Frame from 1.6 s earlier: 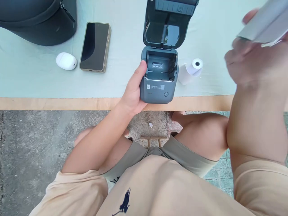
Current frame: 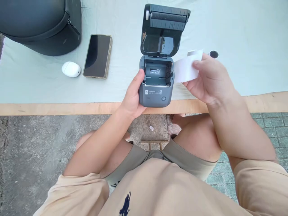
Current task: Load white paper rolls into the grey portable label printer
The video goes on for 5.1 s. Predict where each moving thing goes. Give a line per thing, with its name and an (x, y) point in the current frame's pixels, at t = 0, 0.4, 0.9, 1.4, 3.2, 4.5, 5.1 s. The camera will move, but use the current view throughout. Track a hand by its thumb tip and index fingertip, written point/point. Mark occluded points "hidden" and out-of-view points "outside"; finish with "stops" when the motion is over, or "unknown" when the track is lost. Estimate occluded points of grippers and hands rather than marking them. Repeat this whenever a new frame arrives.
grey portable label printer: (157, 79) (157, 79) (158, 79) (159, 80) (162, 79) (162, 83) (163, 82)
white paper roll with narrow core: (189, 66) (189, 68) (193, 62) (192, 58) (162, 85) (159, 103) (164, 85)
left hand: (140, 68)/(161, 69) (141, 65)/(162, 69) (144, 64)/(162, 70) (148, 63)/(163, 72) (161, 84)/(159, 73) (142, 65)/(165, 76) (149, 66)/(166, 75)
right hand: (190, 63)/(191, 58) (190, 63)/(187, 57) (190, 60)/(191, 50) (179, 70)/(186, 38) unknown

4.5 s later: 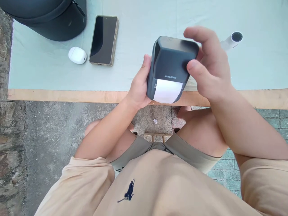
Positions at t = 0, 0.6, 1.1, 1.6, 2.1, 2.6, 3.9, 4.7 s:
grey portable label printer: (172, 69) (174, 68) (171, 70) (167, 70) (162, 65) (161, 65) (167, 67) (169, 69)
white paper roll with wide black core: (232, 41) (232, 41) (232, 41) (232, 41) (232, 41) (232, 41) (228, 32) (178, 72)
white paper roll with narrow core: (167, 91) (176, 71) (174, 73) (216, 34) (205, 65) (195, 68) (197, 67) (197, 67)
left hand: (152, 48)/(176, 61) (160, 49)/(177, 61) (166, 63)/(169, 64) (152, 51)/(165, 58) (140, 45)/(163, 53) (141, 49)/(166, 51) (158, 58)/(162, 52) (166, 59)/(164, 52)
right hand: (185, 69)/(178, 37) (213, 44)/(220, 35) (174, 73)/(173, 62) (198, 57)/(203, 37) (189, 78)/(197, 62) (184, 81)/(183, 60) (213, 36)/outside (179, 68)/(170, 65)

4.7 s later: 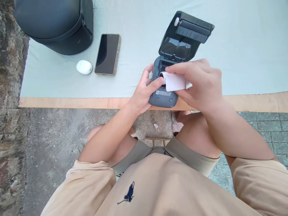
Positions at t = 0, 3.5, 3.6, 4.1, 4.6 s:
white paper roll with wide black core: (173, 81) (161, 92) (162, 94) (165, 97) (164, 97)
left hand: (162, 70)/(161, 64) (157, 72)/(161, 76) (160, 74)/(163, 71) (164, 80)/(161, 71) (150, 65)/(167, 73)

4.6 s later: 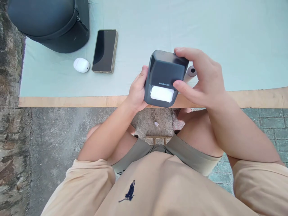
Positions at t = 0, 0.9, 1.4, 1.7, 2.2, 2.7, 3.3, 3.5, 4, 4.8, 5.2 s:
grey portable label printer: (165, 78) (167, 76) (166, 78) (161, 73) stops
white paper roll with wide black core: (162, 94) (168, 77) (178, 77) (242, 49) (230, 54) (212, 60) (216, 57) stops
white paper roll with narrow core: (190, 73) (190, 73) (190, 73) (190, 73) (190, 73) (190, 73) (190, 73) (190, 73) (189, 72) (207, 56) (199, 66)
left hand: (146, 60)/(165, 69) (158, 67)/(163, 70) (154, 68)/(164, 71) (145, 61)/(160, 65) (147, 59)/(162, 65) (147, 58)/(162, 65) (148, 61)/(165, 66) (148, 59)/(168, 64) (145, 57)/(166, 64) (147, 58)/(165, 62) (148, 59)/(167, 63)
right hand: (175, 83)/(171, 57) (172, 70)/(175, 69) (176, 84)/(181, 68) (232, 54)/(234, 38) (210, 67)/(222, 54) (203, 75)/(209, 47) (181, 85)/(171, 83) (188, 74)/(180, 64) (181, 85)/(184, 62) (200, 68)/(200, 48) (195, 66)/(195, 50)

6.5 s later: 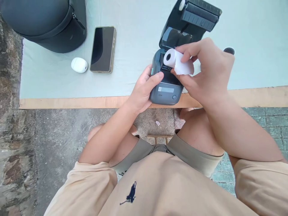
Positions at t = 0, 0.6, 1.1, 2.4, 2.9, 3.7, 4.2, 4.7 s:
white paper roll with narrow core: (178, 61) (164, 76) (166, 77) (164, 96) (165, 95) (166, 76) (167, 76) (172, 72)
left hand: (166, 66)/(164, 67) (162, 67)/(162, 69) (167, 72)/(161, 65) (161, 70)/(165, 65) (149, 59)/(170, 70) (146, 55)/(171, 63) (149, 61)/(167, 67) (152, 60)/(166, 68)
right hand: (176, 69)/(179, 67) (163, 90)/(163, 90) (167, 93)/(181, 51) (173, 87)/(177, 48) (183, 72)/(175, 48) (187, 56)/(189, 43) (174, 59)/(176, 62) (173, 74)/(172, 62)

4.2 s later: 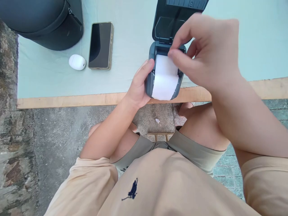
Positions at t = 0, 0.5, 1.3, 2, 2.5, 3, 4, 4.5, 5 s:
white paper roll with wide black core: (222, 48) (222, 48) (222, 48) (222, 48) (219, 52) (228, 39) (176, 55) (162, 68) (171, 73)
white paper roll with narrow core: (166, 70) (171, 66) (201, 59) (188, 64) stops
left hand: (148, 56)/(166, 61) (151, 55)/(164, 62) (144, 55)/(166, 56) (141, 55)/(167, 57) (143, 54)/(163, 61) (146, 52)/(164, 60) (159, 56)/(163, 60) (156, 59)/(160, 62) (170, 71)/(161, 58)
right hand: (172, 52)/(174, 55) (171, 68)/(171, 55) (184, 72)/(194, 58) (181, 71)/(177, 49) (214, 66)/(210, 45) (227, 43)/(227, 36) (177, 63)/(173, 53) (164, 75)/(169, 77) unknown

